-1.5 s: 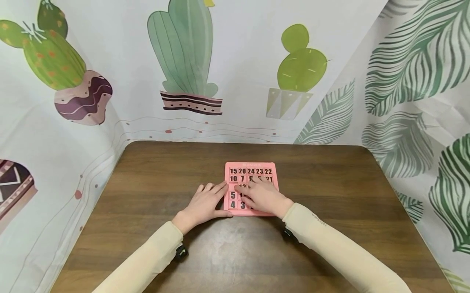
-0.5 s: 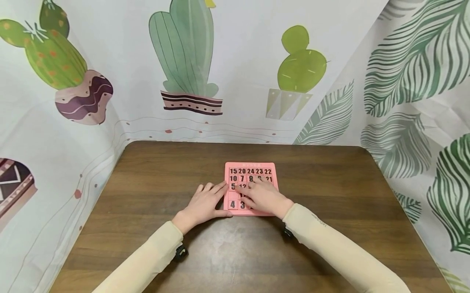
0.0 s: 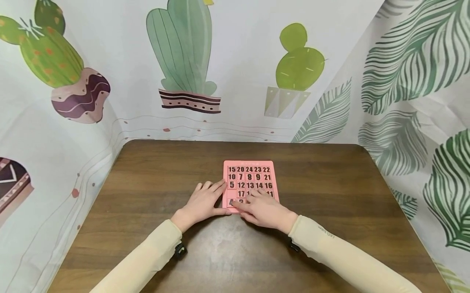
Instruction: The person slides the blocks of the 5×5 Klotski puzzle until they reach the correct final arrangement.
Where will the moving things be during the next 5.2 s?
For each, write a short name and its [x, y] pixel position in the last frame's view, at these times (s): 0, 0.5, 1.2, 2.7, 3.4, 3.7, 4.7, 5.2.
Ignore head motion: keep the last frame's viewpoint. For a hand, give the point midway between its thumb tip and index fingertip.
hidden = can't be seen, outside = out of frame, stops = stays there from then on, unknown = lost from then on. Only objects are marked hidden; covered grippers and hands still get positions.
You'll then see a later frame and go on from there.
pink number 3 tile: [241, 203] [241, 203] [241, 203] [231, 203] stops
pink number 1 tile: [261, 203] [261, 203] [261, 203] [261, 203] [261, 203] [257, 203] [251, 203] [251, 203]
pink number 6 tile: hidden hidden hidden hidden [270, 203] [270, 203] [270, 203] [260, 203]
right hand: [237, 210] [238, 203] [247, 210] [253, 212] [264, 210] [263, 212] [276, 210] [266, 211]

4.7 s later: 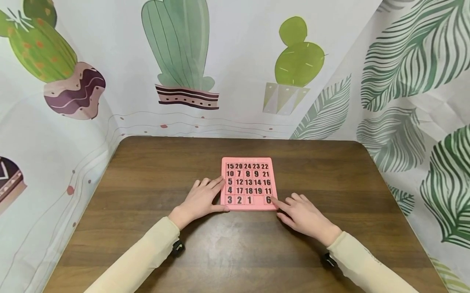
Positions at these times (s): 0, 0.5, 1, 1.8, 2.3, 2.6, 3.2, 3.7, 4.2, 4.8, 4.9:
pink number 6 tile: [269, 200] [259, 200] stops
pink number 11 tile: [268, 191] [268, 191] [268, 191] [269, 200] stops
right hand: [274, 208] [264, 208] [271, 198] [270, 199] [272, 194] [271, 199] [270, 184] [270, 190] [268, 182] stops

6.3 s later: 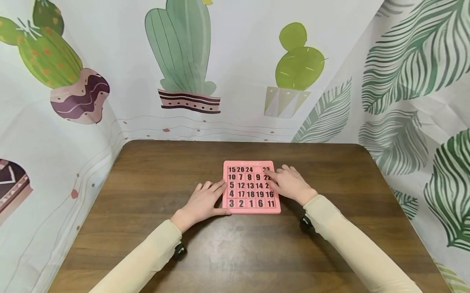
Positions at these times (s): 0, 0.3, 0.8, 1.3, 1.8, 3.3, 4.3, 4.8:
right hand: [267, 177] [254, 177] [259, 177] [253, 176] [245, 177] [237, 178] [238, 182] [235, 179]

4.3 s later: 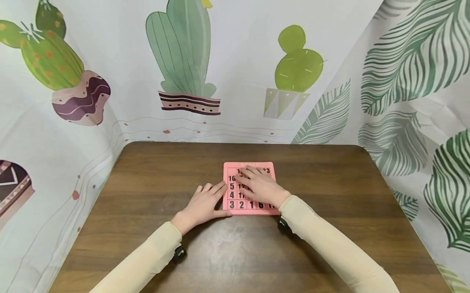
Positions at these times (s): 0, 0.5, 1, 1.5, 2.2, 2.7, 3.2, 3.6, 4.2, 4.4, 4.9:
pink number 3 tile: [232, 205] [232, 205] [232, 205] [232, 205] [232, 205] [232, 205] [232, 205] [232, 205] [232, 196] stops
right hand: [238, 183] [235, 180] [237, 189] [237, 188] [237, 197] [237, 195] [237, 192] [236, 209] [237, 202] [238, 201] [246, 211]

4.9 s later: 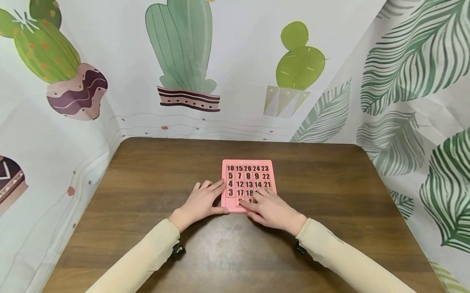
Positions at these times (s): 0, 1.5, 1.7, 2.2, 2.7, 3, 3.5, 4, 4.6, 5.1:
pink number 2 tile: [240, 202] [230, 203] stops
pink number 1 tile: [250, 201] [242, 203] stops
pink number 6 tile: hidden hidden hidden [260, 202] [250, 202] stops
pink number 11 tile: hidden hidden hidden [270, 202] [269, 202] [269, 202] [261, 203] stops
pink number 16 tile: hidden [268, 193] [268, 193] [268, 193] [268, 193] [268, 193] [268, 193] [268, 194] [270, 202] [269, 203]
right hand: [245, 209] [247, 213] [246, 213] [267, 210] [257, 211] [269, 208] [268, 211] [268, 201] [271, 209] [271, 195]

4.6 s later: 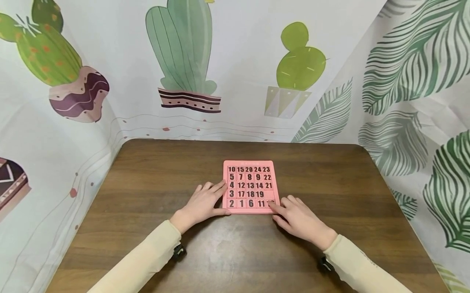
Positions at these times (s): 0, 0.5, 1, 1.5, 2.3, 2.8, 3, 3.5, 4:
right hand: [272, 210] [273, 196] [273, 201] [271, 187] [270, 180] [269, 185] [269, 185] [261, 178] [266, 176]

